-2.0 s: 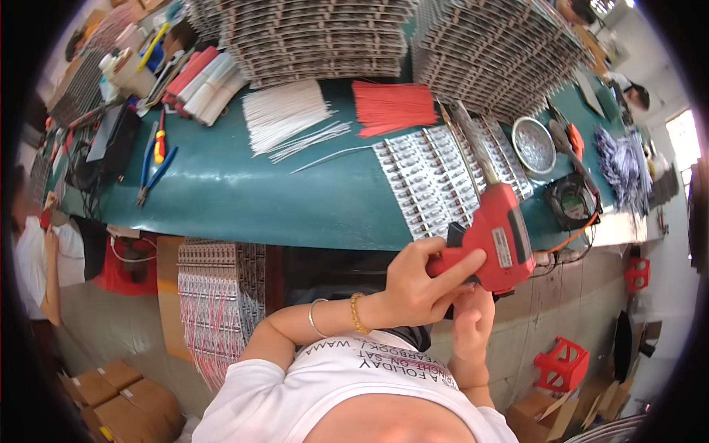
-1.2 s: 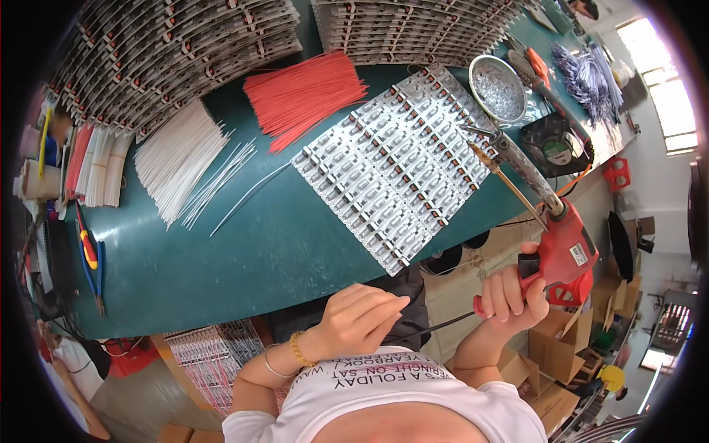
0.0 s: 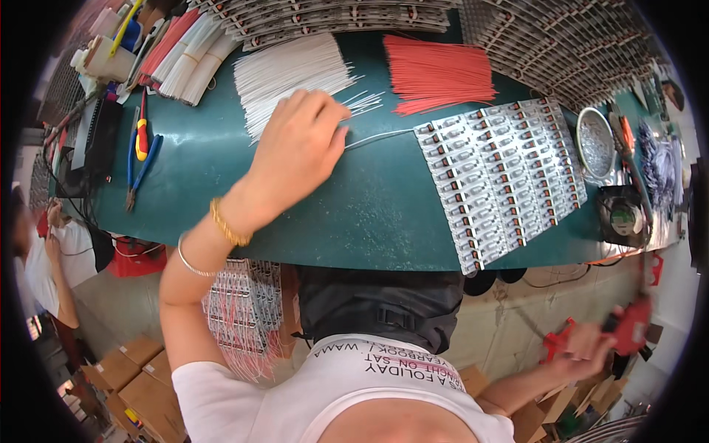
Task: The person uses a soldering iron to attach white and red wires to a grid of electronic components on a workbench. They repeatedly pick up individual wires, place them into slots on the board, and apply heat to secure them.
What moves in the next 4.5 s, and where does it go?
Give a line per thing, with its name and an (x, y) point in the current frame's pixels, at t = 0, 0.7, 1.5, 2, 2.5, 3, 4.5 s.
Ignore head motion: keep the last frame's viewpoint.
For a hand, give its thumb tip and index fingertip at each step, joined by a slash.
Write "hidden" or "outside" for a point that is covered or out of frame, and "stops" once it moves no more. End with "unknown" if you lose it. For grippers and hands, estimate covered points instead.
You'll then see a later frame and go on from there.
red soldering gun: (634, 321) (539, 255) (539, 255) (539, 255) (532, 263) (523, 244) (523, 252)
small bunch of white wires: (357, 105) (333, 110) (337, 121) (325, 110) (362, 137) (362, 144) (366, 151)
left hand: (338, 130)/(345, 115) (329, 107)/(328, 105) (322, 128)/(337, 108) (327, 115)/(325, 108) (364, 145)/(359, 147) (382, 141)/(369, 145) (382, 148)/(372, 147)
right hand: (613, 340)/(614, 313) (507, 294)/(504, 250) (504, 293)/(507, 250) (503, 293)/(506, 256) (493, 296)/(507, 254) (504, 292)/(498, 244) (483, 301)/(491, 261)

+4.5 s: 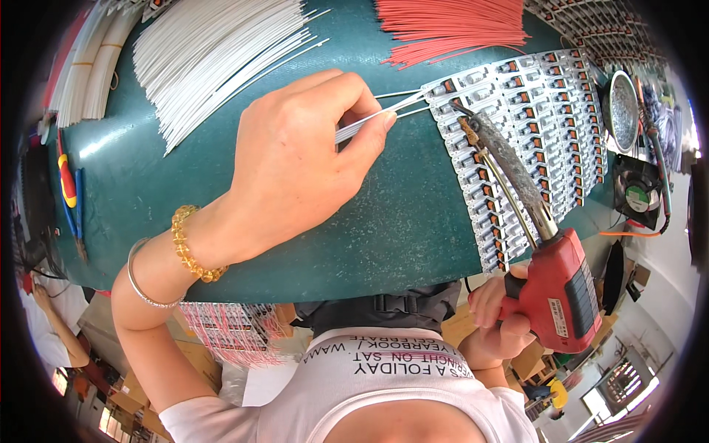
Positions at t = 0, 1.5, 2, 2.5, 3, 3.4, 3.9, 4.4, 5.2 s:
red soldering gun: (557, 264) (551, 273) (559, 281) (543, 274) (550, 283) (555, 294) (541, 284) (544, 291) (540, 301)
small bunch of white wires: (352, 130) (357, 162) (376, 170) (380, 173) (380, 173) (371, 195) (383, 197) (383, 198) (413, 195)
left hand: (377, 122)/(361, 122) (382, 154)/(368, 158) (405, 161)/(389, 164) (401, 157)/(386, 165) (403, 157)/(384, 165) (406, 165)/(402, 159) (403, 179)/(389, 185) (402, 179)/(394, 179) (430, 181)/(420, 185)
right hand: (513, 328)/(515, 260) (519, 336)/(514, 257) (532, 339)/(519, 266) (521, 337)/(504, 283) (518, 339)/(514, 275) (527, 352)/(515, 276) (513, 341)/(498, 292) (513, 349)/(508, 277) (513, 357)/(504, 293)

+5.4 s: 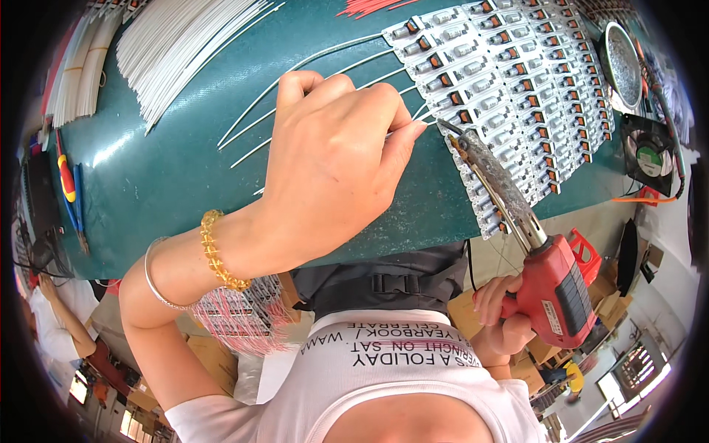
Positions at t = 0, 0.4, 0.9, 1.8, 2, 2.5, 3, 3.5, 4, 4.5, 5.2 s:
red soldering gun: (549, 267) (556, 274) (552, 280) (554, 288) (547, 287) (547, 289) (565, 277) (571, 275) (550, 298) (540, 302) (554, 309)
small bunch of white wires: (387, 136) (380, 136) (387, 162) (366, 169) (393, 184) (401, 177) (350, 135) stops
small bunch of white wires: hidden hidden hidden hidden hidden hidden hidden (215, 17) (380, 210) (389, 212) (418, 223)
left hand: (407, 129)/(394, 136) (404, 129)/(392, 136) (410, 154)/(394, 165) (414, 155)/(403, 154) (419, 172)/(417, 174) (422, 167)/(419, 171) (298, 49)/(298, 24) (197, 31)/(184, 39) (396, 197)/(389, 204) (398, 200)/(394, 206) (419, 212)/(418, 219)
right hand: (524, 330)/(512, 272) (526, 340)/(517, 270) (528, 348)/(514, 270) (528, 349)/(514, 273) (526, 350)/(505, 274) (511, 350)/(506, 284) (534, 332)/(533, 266) (545, 325)/(536, 260) (527, 355)/(524, 282) (525, 351)/(521, 291) (525, 368)/(525, 301)

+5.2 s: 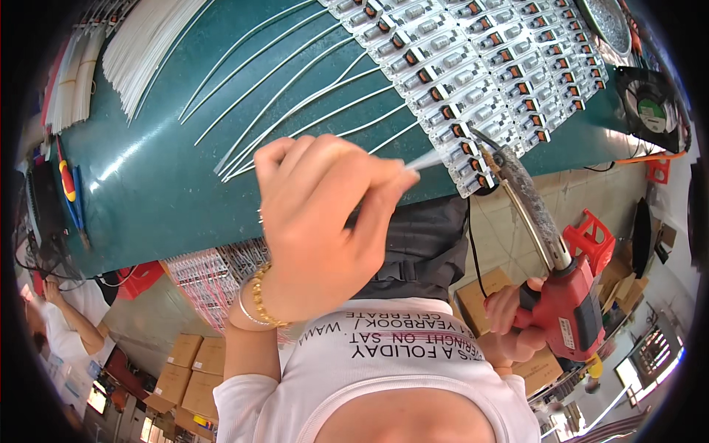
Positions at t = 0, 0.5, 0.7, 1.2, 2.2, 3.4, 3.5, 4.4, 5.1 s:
red soldering gun: (566, 288) (540, 288) (552, 292) (560, 299) (556, 299) (549, 311) (545, 312) (550, 305) (562, 244)
small bunch of white wires: (382, 182) (385, 178) (380, 178) (401, 187) (406, 178) (415, 205) (415, 215) (410, 211) (314, 236)
left hand: (384, 170)/(380, 176) (398, 162)/(392, 172) (398, 159)/(391, 171) (398, 180)/(394, 185) (400, 168)/(395, 171) (410, 200)/(409, 201) (412, 208)/(410, 207) (400, 209)/(394, 207) outside
right hand: (534, 358)/(532, 280) (492, 342)/(502, 280) (512, 360)/(514, 283) (520, 362)/(519, 286) (522, 362)/(522, 289) (509, 347)/(508, 311) (510, 348)/(509, 310) (519, 348)/(518, 286) (538, 312)/(527, 235)

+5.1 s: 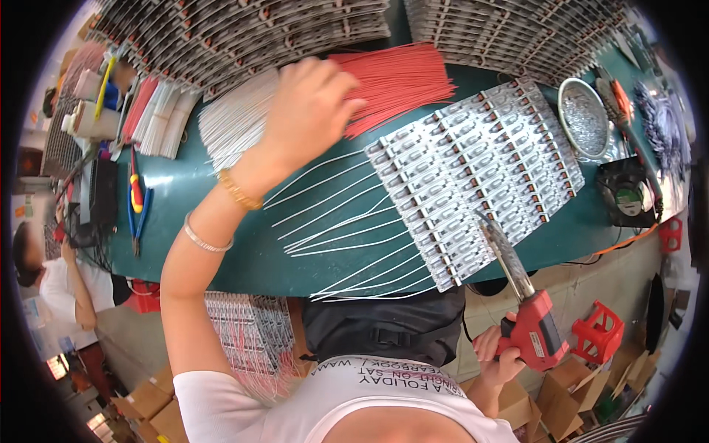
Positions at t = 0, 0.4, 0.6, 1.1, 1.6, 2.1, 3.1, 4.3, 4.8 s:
red soldering gun: (534, 310) (537, 308) (538, 306) (500, 270) (489, 262) stops
small bunch of red wires: hidden hidden (429, 72) (327, 171) (332, 171) (331, 172) (330, 178) stops
left hand: (356, 102)/(352, 87) (405, 70)/(410, 67) (412, 66)/(416, 62) (349, 166)/(337, 166) (351, 165)/(338, 169) (352, 166)/(337, 169) (349, 168)/(341, 172) (350, 167)/(336, 173) (349, 168)/(334, 174)
right hand: (514, 359)/(509, 307) (516, 356)/(512, 304) (516, 357)/(513, 301) (468, 339)/(473, 271) (457, 330)/(455, 284) (454, 336)/(460, 283) (457, 329)/(464, 274) (449, 328)/(462, 279) (453, 333)/(467, 277)

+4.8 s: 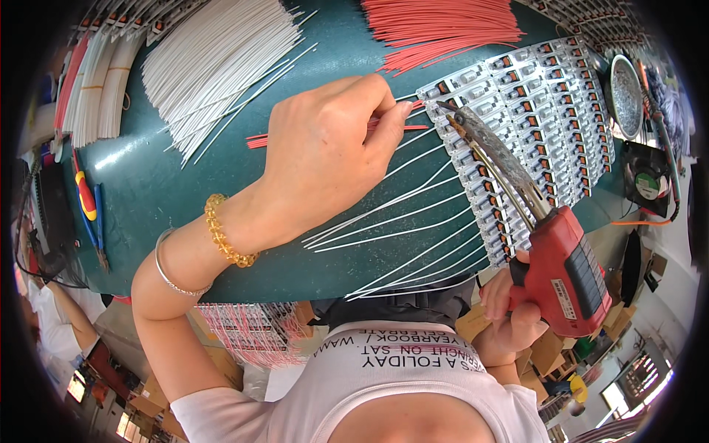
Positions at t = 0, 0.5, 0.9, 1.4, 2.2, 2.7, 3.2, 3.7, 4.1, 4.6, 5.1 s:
red soldering gun: (555, 243) (563, 256) (550, 256) (544, 254) (547, 255) (562, 264) (542, 268) (549, 275) (556, 280) (549, 278) (553, 282)
small bunch of red wires: (370, 123) (365, 119) (379, 143) (382, 142) (383, 143) (372, 141) (394, 155) (390, 155) (386, 164) (396, 164) (399, 166)
left hand: (401, 111)/(378, 117) (399, 107)/(382, 112) (405, 130)/(394, 132) (403, 128)/(389, 131) (402, 128)/(387, 133) (406, 127)/(394, 130) (408, 142)/(399, 143) (408, 142)/(398, 144) (417, 150)/(410, 145) (415, 154)/(408, 155) (414, 157)/(407, 155)
right hand: (534, 316)/(522, 240) (540, 327)/(525, 243) (538, 341)/(516, 251) (532, 336)/(506, 262) (531, 333)/(510, 249) (540, 348)/(518, 252) (531, 353)/(506, 269) (533, 350)/(511, 261) (537, 360)/(518, 264) (535, 356)/(511, 278) (518, 348)/(518, 279)

